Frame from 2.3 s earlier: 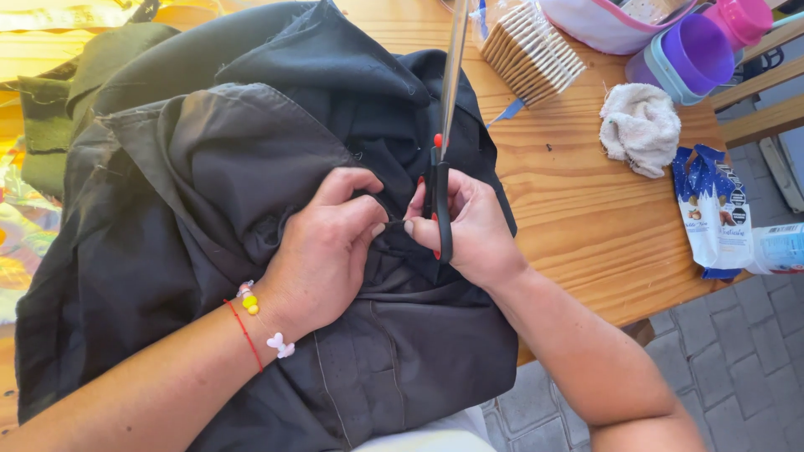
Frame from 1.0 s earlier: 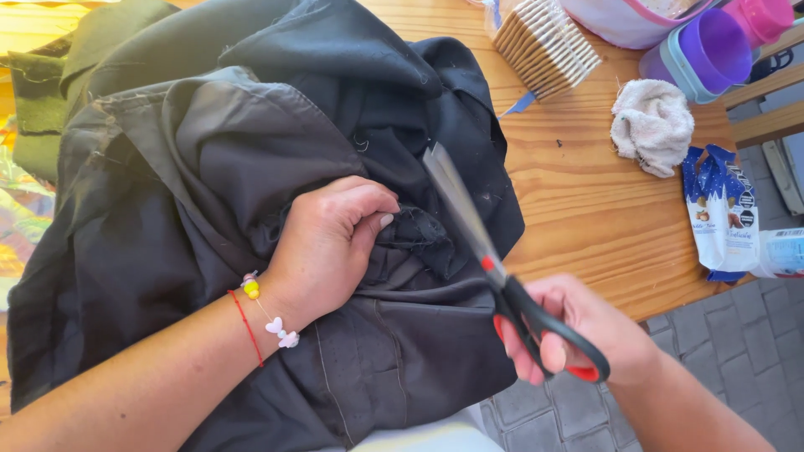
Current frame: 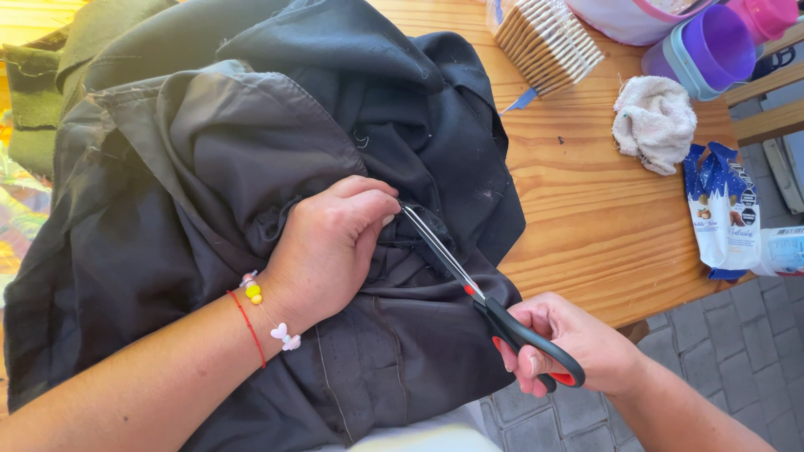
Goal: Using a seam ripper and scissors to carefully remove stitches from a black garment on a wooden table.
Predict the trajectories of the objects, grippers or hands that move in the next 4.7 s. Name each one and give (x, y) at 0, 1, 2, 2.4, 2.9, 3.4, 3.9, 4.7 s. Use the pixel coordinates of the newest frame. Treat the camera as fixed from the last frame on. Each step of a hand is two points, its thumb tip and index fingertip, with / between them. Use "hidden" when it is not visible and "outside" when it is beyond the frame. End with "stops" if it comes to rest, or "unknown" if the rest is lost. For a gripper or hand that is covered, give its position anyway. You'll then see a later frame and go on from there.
scissors with black and red handles: (472, 291) (466, 128) (466, 136) (495, 258) (482, 295) (481, 292) (481, 289) (545, 160)
left hand: (380, 208)/(398, 214) (382, 208)/(390, 223) (397, 209)/(401, 217) (392, 205)/(398, 216) (379, 211)/(397, 215) (376, 218)/(397, 219) (383, 218)/(399, 218) (392, 203)/(399, 210)
right hand: (515, 363)/(515, 365) (416, 216)/(432, 197) (416, 215)/(434, 199) (552, 346)/(511, 347) (530, 374)/(528, 371) (528, 367)/(530, 367) (535, 358)/(530, 368) (527, 248)/(521, 237)

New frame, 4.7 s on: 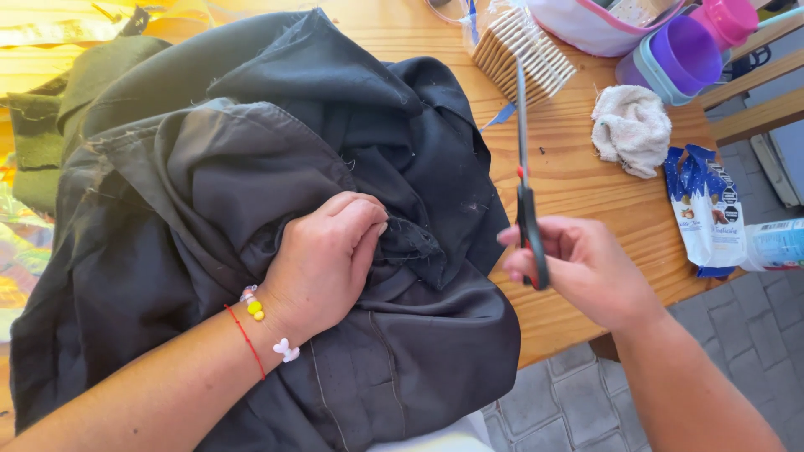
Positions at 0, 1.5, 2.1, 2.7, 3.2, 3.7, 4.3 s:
scissors with black and red handles: (523, 173) (464, 137) stops
black garment: (266, 232) (278, 199) (290, 188) stops
left hand: (376, 223)/(384, 229) (379, 221)/(360, 247) (388, 217)/(388, 232) (385, 226)/(364, 251) (374, 227)/(350, 255) stops
right hand: (510, 259)/(505, 249) (407, 210)/(396, 225) (393, 217)/(396, 229) stops

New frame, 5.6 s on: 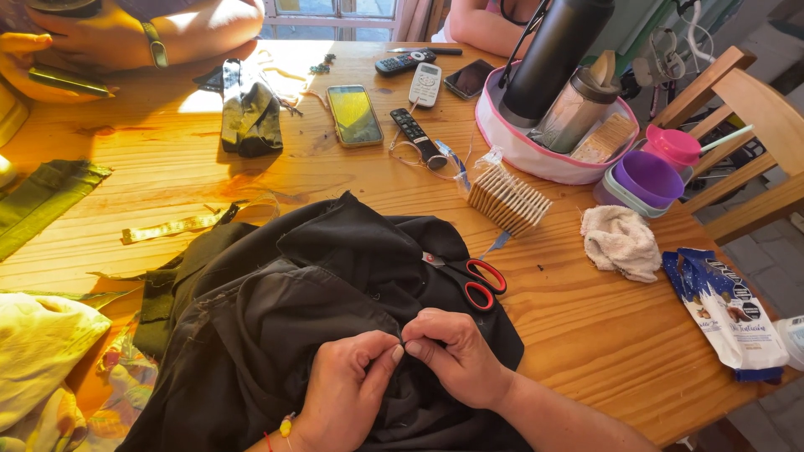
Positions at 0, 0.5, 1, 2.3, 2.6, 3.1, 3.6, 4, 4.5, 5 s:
scissors with black and red handles: (455, 270) (455, 270) (455, 270) (455, 270) (455, 270) (455, 270) (469, 272) (461, 245) (457, 303) (459, 303)
black garment: (324, 323) (321, 324) (323, 322) (323, 323) (322, 323) (323, 335) (325, 336) (314, 332) (328, 309) (330, 300)
left hand: (399, 348)/(391, 372) (402, 349)/(395, 364) (390, 354)/(381, 371) (417, 376)/(399, 390) (416, 381)/(400, 394) (408, 367)/(387, 384) (408, 363)/(384, 381) (403, 361)/(378, 383) (403, 361)/(382, 378) (401, 360)/(381, 375)
right hand: (405, 342)/(407, 355) (406, 339)/(406, 347) (393, 362)/(411, 362) (417, 326)/(407, 337) (418, 323)/(407, 336) (459, 273)/(448, 259) (443, 265)/(437, 260) (452, 261)/(459, 253) (419, 305)/(439, 302) (420, 302)/(439, 302)

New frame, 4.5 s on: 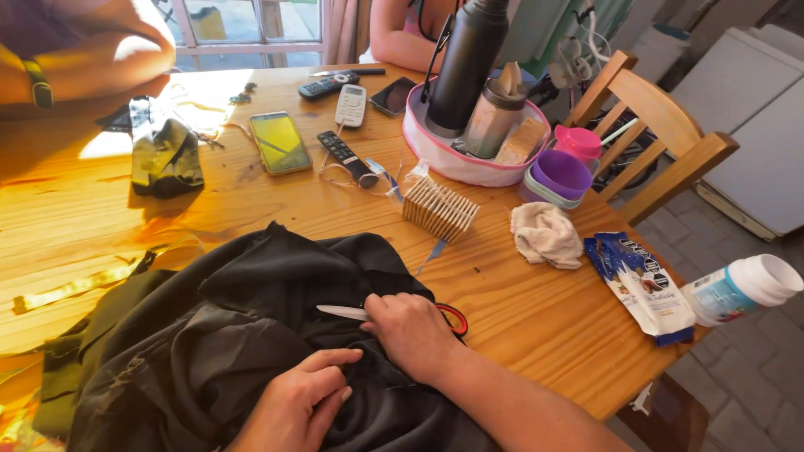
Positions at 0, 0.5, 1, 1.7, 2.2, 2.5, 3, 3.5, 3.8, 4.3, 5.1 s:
scissors with black and red handles: (400, 319) (401, 319) (422, 288) (427, 344) (446, 355) (437, 358) (438, 349) (439, 337) stops
black garment: (261, 349) (265, 339) (269, 342) (255, 370) (251, 393) stops
right hand: (364, 327)/(382, 321) (364, 324)/(382, 321) (401, 298)/(374, 275) (383, 362)/(374, 365) (392, 370)/(395, 378) (380, 370)/(384, 377) (381, 365)/(373, 367) (383, 366)/(379, 372) (385, 367)/(388, 375) (389, 370)/(381, 375) (375, 377)/(387, 374)

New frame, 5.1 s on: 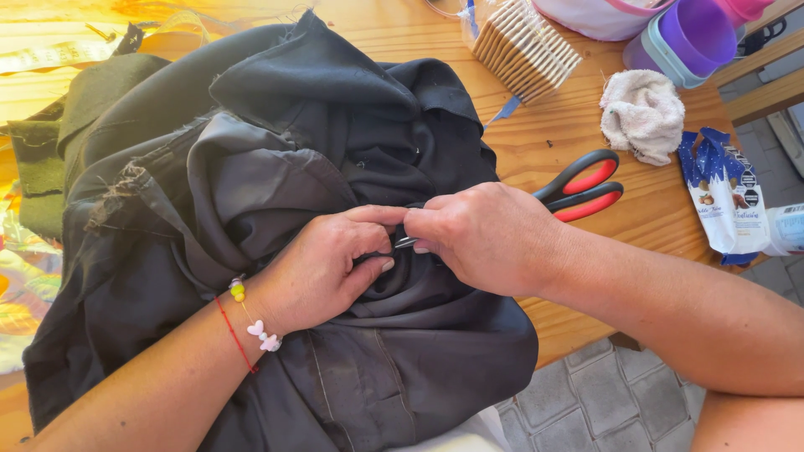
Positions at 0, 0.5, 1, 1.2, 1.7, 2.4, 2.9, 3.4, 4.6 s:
scissors with black and red handles: (510, 212) (509, 206) (500, 189) (495, 187) (513, 203) (484, 229) (494, 236) (480, 246) (485, 229)
black garment: (283, 232) (281, 232) (282, 232) (280, 233) (281, 234) (286, 234) (290, 246) stops
left hand: (382, 260)/(366, 275) (380, 263)/(363, 277) (382, 263)/(366, 276) (384, 265)/(366, 276) (380, 265)/(363, 279) (387, 254)/(388, 262) (424, 278)/(390, 285) (347, 275)/(363, 271) (393, 242)/(406, 257)
right hand: (423, 240)/(438, 239) (432, 240)/(435, 244) (444, 230)/(428, 239) (432, 231)/(428, 241) (438, 232)/(439, 235) (421, 240)/(420, 240) (443, 244)/(431, 244) (407, 252)/(404, 246) (418, 228)/(411, 235)

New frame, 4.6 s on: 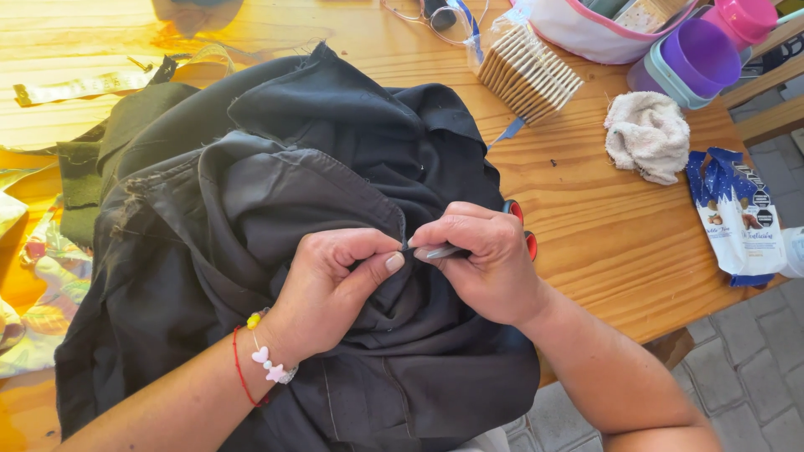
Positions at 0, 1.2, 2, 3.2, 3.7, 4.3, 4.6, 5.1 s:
scissors with black and red handles: (482, 242) (492, 232) (494, 235) (532, 262) stops
left hand: (394, 253)/(407, 268) (406, 275)/(407, 275) (413, 287)/(411, 296) (403, 279)/(404, 287) (400, 279)/(405, 286) (400, 279)/(402, 289) (396, 280)/(401, 291) (398, 286)/(390, 299)
right hand: (419, 241)/(411, 247) (425, 216)/(423, 219) (419, 229)/(422, 221) (442, 263)/(454, 263) (445, 257)/(443, 258) (448, 261)/(437, 254) (456, 261)/(442, 256) (443, 267)/(473, 280)

